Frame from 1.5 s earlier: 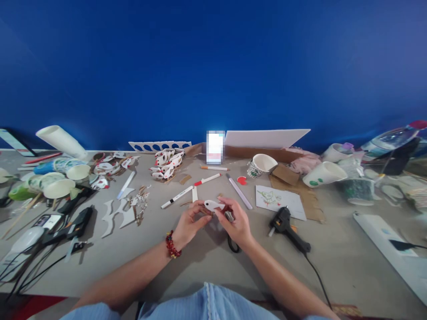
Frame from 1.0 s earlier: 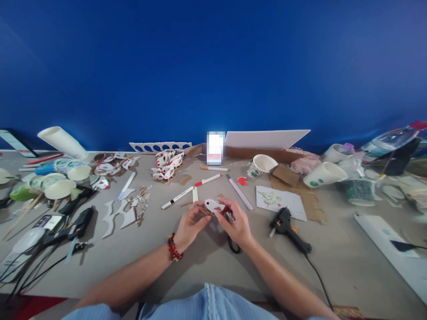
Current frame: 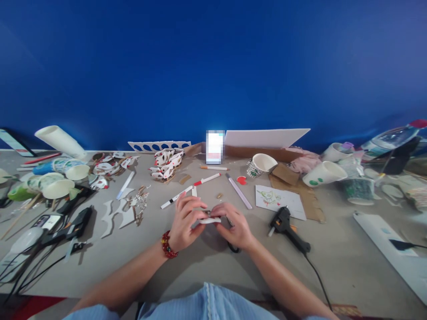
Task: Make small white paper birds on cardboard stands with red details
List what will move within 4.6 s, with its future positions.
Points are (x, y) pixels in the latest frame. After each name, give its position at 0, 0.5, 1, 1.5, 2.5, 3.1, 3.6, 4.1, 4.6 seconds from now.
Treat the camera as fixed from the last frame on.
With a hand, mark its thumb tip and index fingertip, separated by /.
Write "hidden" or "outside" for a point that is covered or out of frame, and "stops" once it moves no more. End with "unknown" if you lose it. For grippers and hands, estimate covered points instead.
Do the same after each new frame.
white paper bird on cardboard stand: (210, 220) (210, 220) (208, 219) (212, 212) (213, 213) (211, 213) (211, 210) (207, 209) (162, 182)
left hand: (204, 220)/(208, 218) (205, 221)/(207, 217) (203, 222)/(206, 216) (205, 221)/(208, 204) (207, 221)/(208, 201) (214, 227)/(208, 197) (205, 222)/(208, 198) (205, 211)/(203, 209) (164, 183)/(162, 182)
right hand: (217, 222)/(212, 218) (217, 222)/(215, 220) (217, 221)/(212, 219) (217, 213)/(217, 208) (219, 212)/(219, 208) (217, 211)/(217, 208) (216, 211)/(216, 207) (214, 215)/(212, 205) (215, 211)/(213, 203)

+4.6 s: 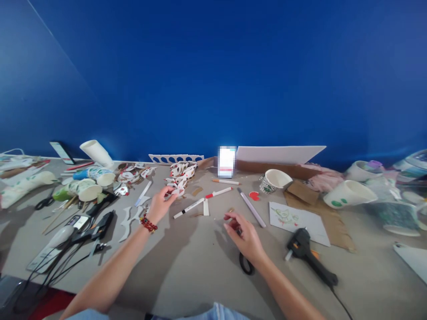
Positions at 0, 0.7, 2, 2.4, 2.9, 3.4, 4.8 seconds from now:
white paper bird on cardboard stand: (176, 192) (202, 170) stops
left hand: (178, 193)/(176, 192) (204, 168)/(201, 171) (200, 168)/(199, 173) (197, 169)/(198, 172) (196, 169)/(198, 171) (179, 176)/(177, 167) (176, 182)/(172, 167)

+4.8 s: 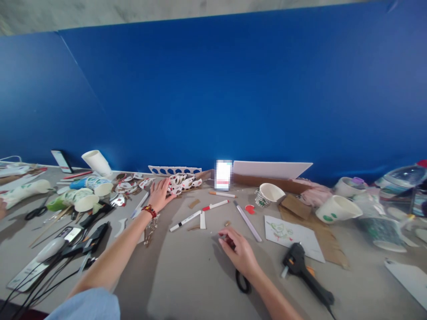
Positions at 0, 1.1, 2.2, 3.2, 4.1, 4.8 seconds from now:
white marker with black band: (185, 220) (185, 220) (192, 211) (184, 214) stops
left hand: (174, 193)/(171, 178) (187, 212)/(185, 206) (186, 221)/(188, 222) (211, 270)/(218, 254) (211, 273)/(222, 254) (214, 278)/(223, 253)
right hand: (222, 239)/(219, 237) (222, 240)/(219, 237) (222, 241)/(219, 239) (301, 216)/(296, 215) (290, 191)/(288, 187) (273, 166)/(270, 161)

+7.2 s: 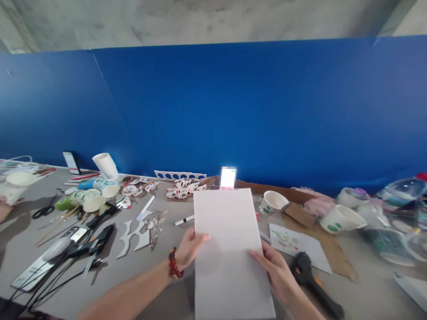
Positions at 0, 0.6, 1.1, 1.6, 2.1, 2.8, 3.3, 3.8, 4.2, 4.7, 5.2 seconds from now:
white foam board sheet: (229, 252) (268, 204) (295, 161) (276, 175) stops
small white paper bird: hidden hidden hidden hidden hidden (162, 192) (205, 225) (218, 243) (221, 238) stops
red round cutout: (258, 216) (258, 216) (258, 216) (258, 216) (258, 216) (258, 216) (258, 216) (258, 216) (255, 216) (232, 238) (217, 232)
left hand: (212, 235)/(215, 231) (203, 232)/(210, 230) (202, 229)/(205, 235) (200, 231)/(202, 241) (160, 197)/(161, 197) (166, 193)/(166, 194) (195, 226)/(196, 226) (210, 247)/(213, 244) (206, 242)/(210, 235) (230, 253)/(230, 251) (220, 239)/(220, 246)
right hand: (253, 249)/(245, 239) (297, 222)/(294, 208) (310, 158)/(306, 156) (280, 167)/(281, 166) (284, 170)/(279, 164) (291, 190)/(290, 180) (257, 232)/(249, 224) (258, 241)/(252, 240) (257, 217)/(257, 217) (236, 241)/(238, 241) (275, 263)/(274, 260)

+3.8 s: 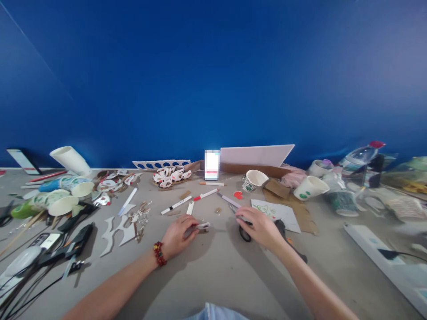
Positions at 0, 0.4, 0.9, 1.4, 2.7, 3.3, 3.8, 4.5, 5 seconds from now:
small white paper bird: (203, 226) (201, 217) stops
red round cutout: (238, 195) (238, 195) (214, 221) (200, 217) (197, 216) stops
black-handled scissors: (244, 228) (244, 228) (242, 226) (241, 224) (239, 230) (210, 248) stops
left hand: (197, 229)/(199, 227) (192, 226)/(196, 219) (214, 233)/(214, 231) (204, 223)/(205, 229) (201, 223)/(203, 232) (199, 223)/(203, 229) stops
right hand: (240, 218)/(236, 217) (240, 195)/(240, 195) (219, 222)/(222, 221) (255, 232)/(255, 230) (244, 238)/(246, 242) (213, 271)/(220, 272) (211, 264)/(221, 270) stops

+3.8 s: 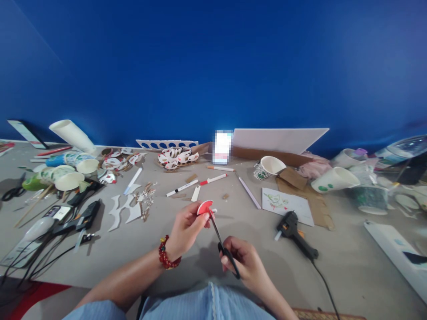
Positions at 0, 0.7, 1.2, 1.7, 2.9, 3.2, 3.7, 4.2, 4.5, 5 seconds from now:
red round cutout: (205, 208) (205, 208) (205, 208) (205, 208) (209, 207) (221, 217) (239, 190) (235, 196) stops
black-handled scissors: (222, 244) (222, 244) (222, 245) (221, 245) (246, 222) (236, 206) (242, 203) (235, 214) (231, 221) (229, 223)
left hand: (210, 212)/(213, 218) (210, 213)/(213, 217) (210, 212)/(213, 217) (209, 213)/(214, 217) (214, 213)/(214, 216) (222, 221)/(222, 230) (222, 221)/(220, 236) (220, 222)/(221, 236) (222, 227)/(220, 223) (218, 235)/(225, 204)
right hand: (219, 255)/(228, 259) (220, 254)/(229, 259) (219, 255)/(228, 259) (217, 253)/(229, 258) (235, 235)/(233, 229) (224, 214)/(231, 210) (236, 209)/(240, 206) unknown

